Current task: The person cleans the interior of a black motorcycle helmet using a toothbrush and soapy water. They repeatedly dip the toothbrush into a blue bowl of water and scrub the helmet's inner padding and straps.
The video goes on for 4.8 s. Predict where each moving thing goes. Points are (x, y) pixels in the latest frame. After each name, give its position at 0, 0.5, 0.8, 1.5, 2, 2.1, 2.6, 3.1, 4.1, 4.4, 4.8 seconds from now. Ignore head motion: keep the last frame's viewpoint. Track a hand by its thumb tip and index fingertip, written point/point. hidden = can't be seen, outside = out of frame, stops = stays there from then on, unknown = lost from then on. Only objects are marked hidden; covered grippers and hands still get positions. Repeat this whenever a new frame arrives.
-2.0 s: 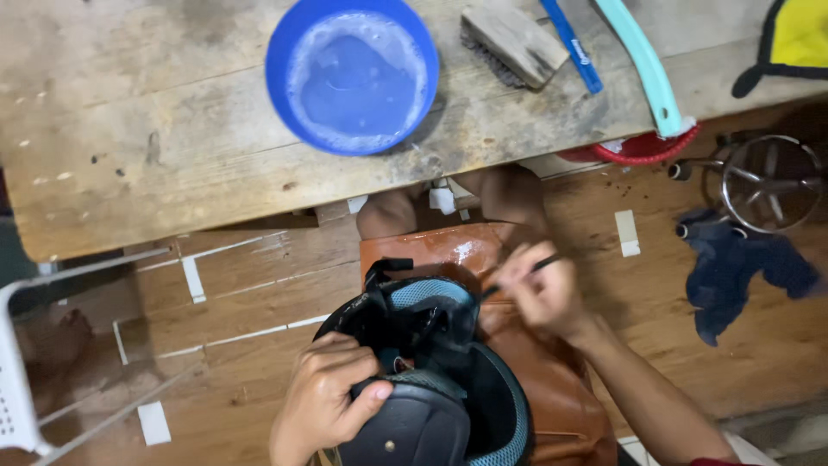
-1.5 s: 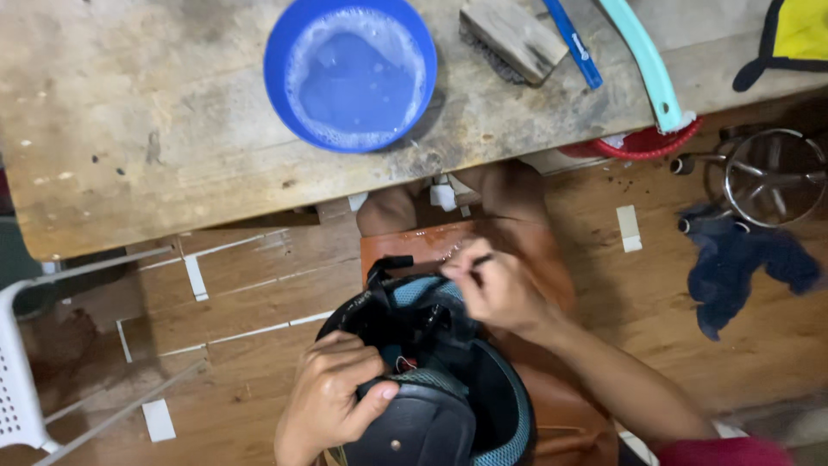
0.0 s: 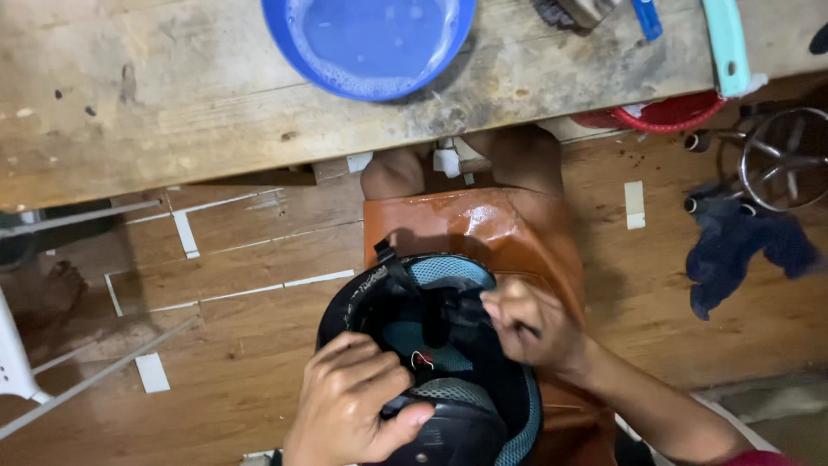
black motorcycle helmet: (430, 362) (429, 361) (427, 361) (401, 367) (377, 381) (378, 380) (397, 377) (428, 383) (441, 383) stops
black toothbrush: (498, 315) (494, 313) (489, 312) (519, 298) outside outside (627, 261) (508, 300) (538, 338) (535, 347) (518, 306)
left hand: (430, 412)/(394, 402) (395, 387)/(375, 382) (389, 389)/(373, 382) (293, 420)/(315, 402) (260, 385)/(297, 368) (277, 389)/(305, 367) (328, 408)/(344, 370) (369, 425)/(375, 377) (394, 417)/(395, 373) stops
right hand: (490, 315)/(503, 330) (508, 309)/(520, 312) (502, 300)/(510, 305) (526, 286)/(554, 284) outside outside (612, 232)/(596, 254) (495, 285)/(498, 256) (525, 326)/(533, 301) (524, 329)/(530, 308) (509, 302)/(511, 272)

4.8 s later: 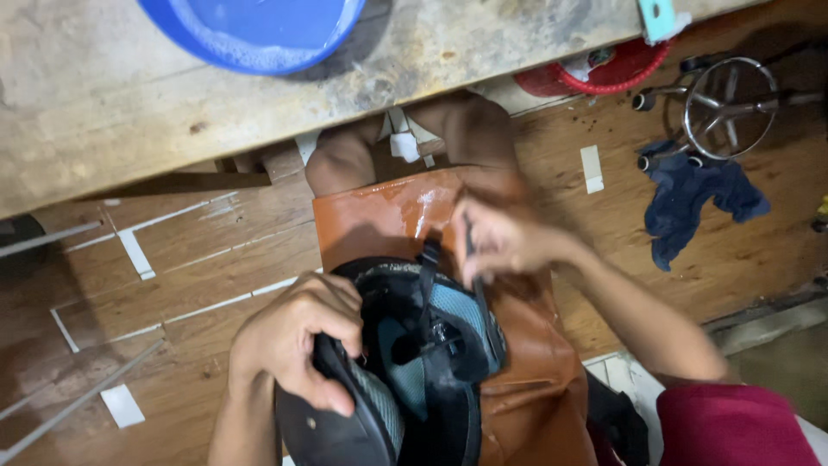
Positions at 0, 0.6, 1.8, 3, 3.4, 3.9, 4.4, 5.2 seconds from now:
black motorcycle helmet: (391, 366) (390, 360) (377, 357) (382, 359) (385, 359) stops
black toothbrush: (476, 278) (487, 261) (476, 351) (476, 330) (512, 287) (478, 263) (449, 236) (468, 253)
left hand: (345, 414)/(350, 366) (353, 383)/(349, 345) (332, 378)/(327, 344) (354, 355)/(338, 328) (371, 352)/(346, 325) (376, 353)/(351, 327) (364, 356)/(346, 330) (369, 361)/(350, 333)
right hand: (466, 276)/(466, 244) (478, 256)/(489, 230) (501, 347)/(504, 360) (480, 298)/(500, 287) (496, 290)/(512, 290) (474, 252)/(487, 244) (447, 216)/(462, 203) (488, 231)/(515, 225)

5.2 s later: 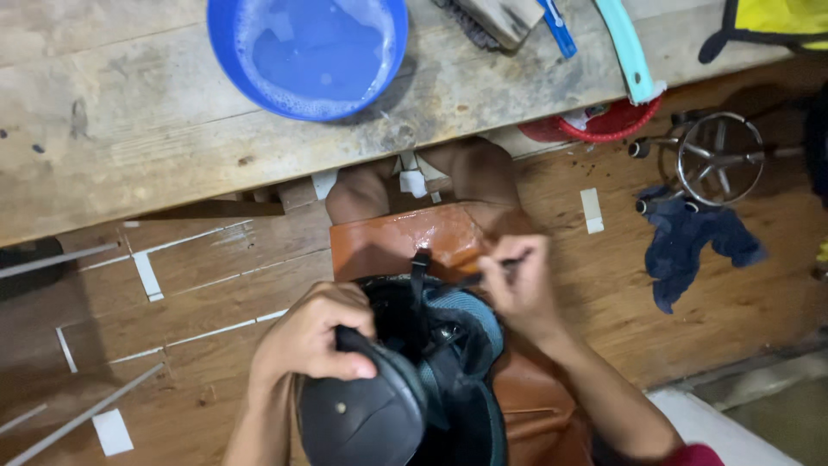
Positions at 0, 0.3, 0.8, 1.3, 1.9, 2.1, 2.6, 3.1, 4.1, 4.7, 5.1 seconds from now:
black motorcycle helmet: (401, 373) (404, 371) (371, 382) (322, 365) (382, 318) (387, 301) (391, 300) (400, 276) (397, 275) (413, 276) (417, 278)
black toothbrush: (472, 278) (582, 279) (727, 169) (687, 25) (780, 16) (527, 45) (384, 27) (384, 27) outside (504, 314) (499, 309)
left hand: (382, 369)/(363, 347) (364, 451)/(358, 315) (329, 447)/(280, 361) (350, 422)/(393, 392) (406, 330)/(428, 313) (410, 290)/(442, 270) (455, 338)/(456, 337) (453, 295)/(461, 255) (429, 383)/(430, 388) (410, 340)/(435, 355) (417, 341)/(436, 376)
right hand: (491, 258)/(516, 252) (596, 264)/(638, 262) (771, 189)/(805, 193) (712, 38)/(722, 63) (780, 39)/(780, 11) (562, 44)/(534, 40) (416, 26)/(411, 34) (431, 33)/(411, 35) (413, 1)/outside (520, 324)/(514, 322) (520, 321)/(518, 333)

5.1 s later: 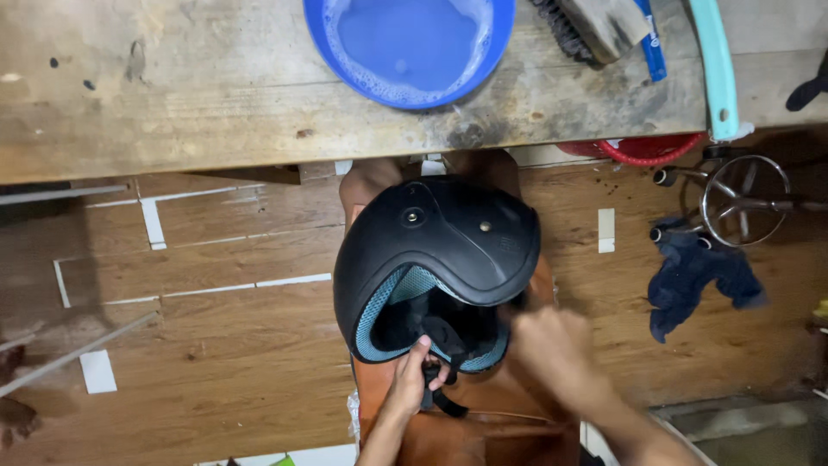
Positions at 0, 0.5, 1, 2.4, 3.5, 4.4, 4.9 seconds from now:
black toothbrush: (514, 318) (484, 329) (510, 317) (500, 322) (475, 323) (471, 318) (508, 303)
left hand: (427, 337)/(441, 375) (443, 354)/(439, 369) (384, 365)/(442, 380) (385, 365)/(451, 364) (380, 357)/(435, 374) (387, 359)/(438, 366) (387, 362)/(435, 375)
right hand: (534, 334)/(530, 346) (489, 343)/(469, 322) (528, 334)/(532, 345) (529, 333)/(528, 341) (497, 334)/(468, 320) (505, 322)/(471, 319) (533, 309)/(536, 310)

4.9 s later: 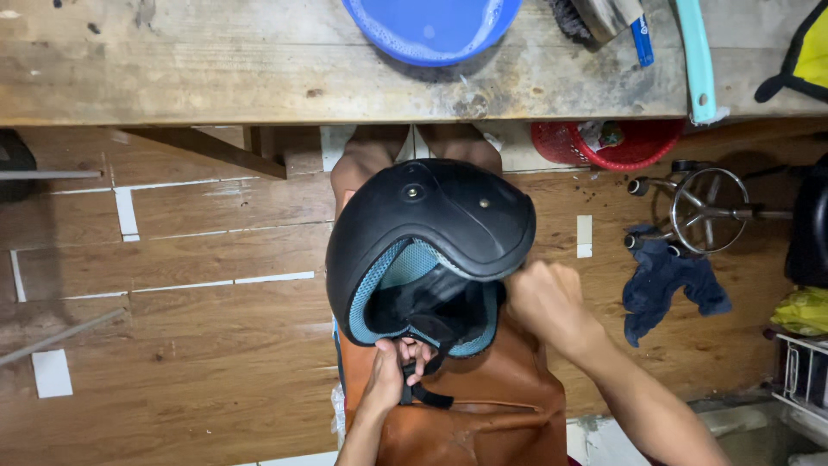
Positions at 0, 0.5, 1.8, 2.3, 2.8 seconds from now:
black motorcycle helmet: (430, 256) (427, 258) (449, 282) (435, 274) (406, 361)
black toothbrush: (498, 287) hidden (593, 334) (568, 333) (576, 28)
left hand: (378, 344)/(424, 361) (377, 342)/(416, 368) (358, 349)/(363, 239) (387, 346)/(328, 284) (315, 333)/(358, 262)
right hand: (522, 292)/(525, 294) (518, 266)/(517, 277) (520, 336)/(553, 348) (506, 335)/(538, 345) (581, 37)/outside

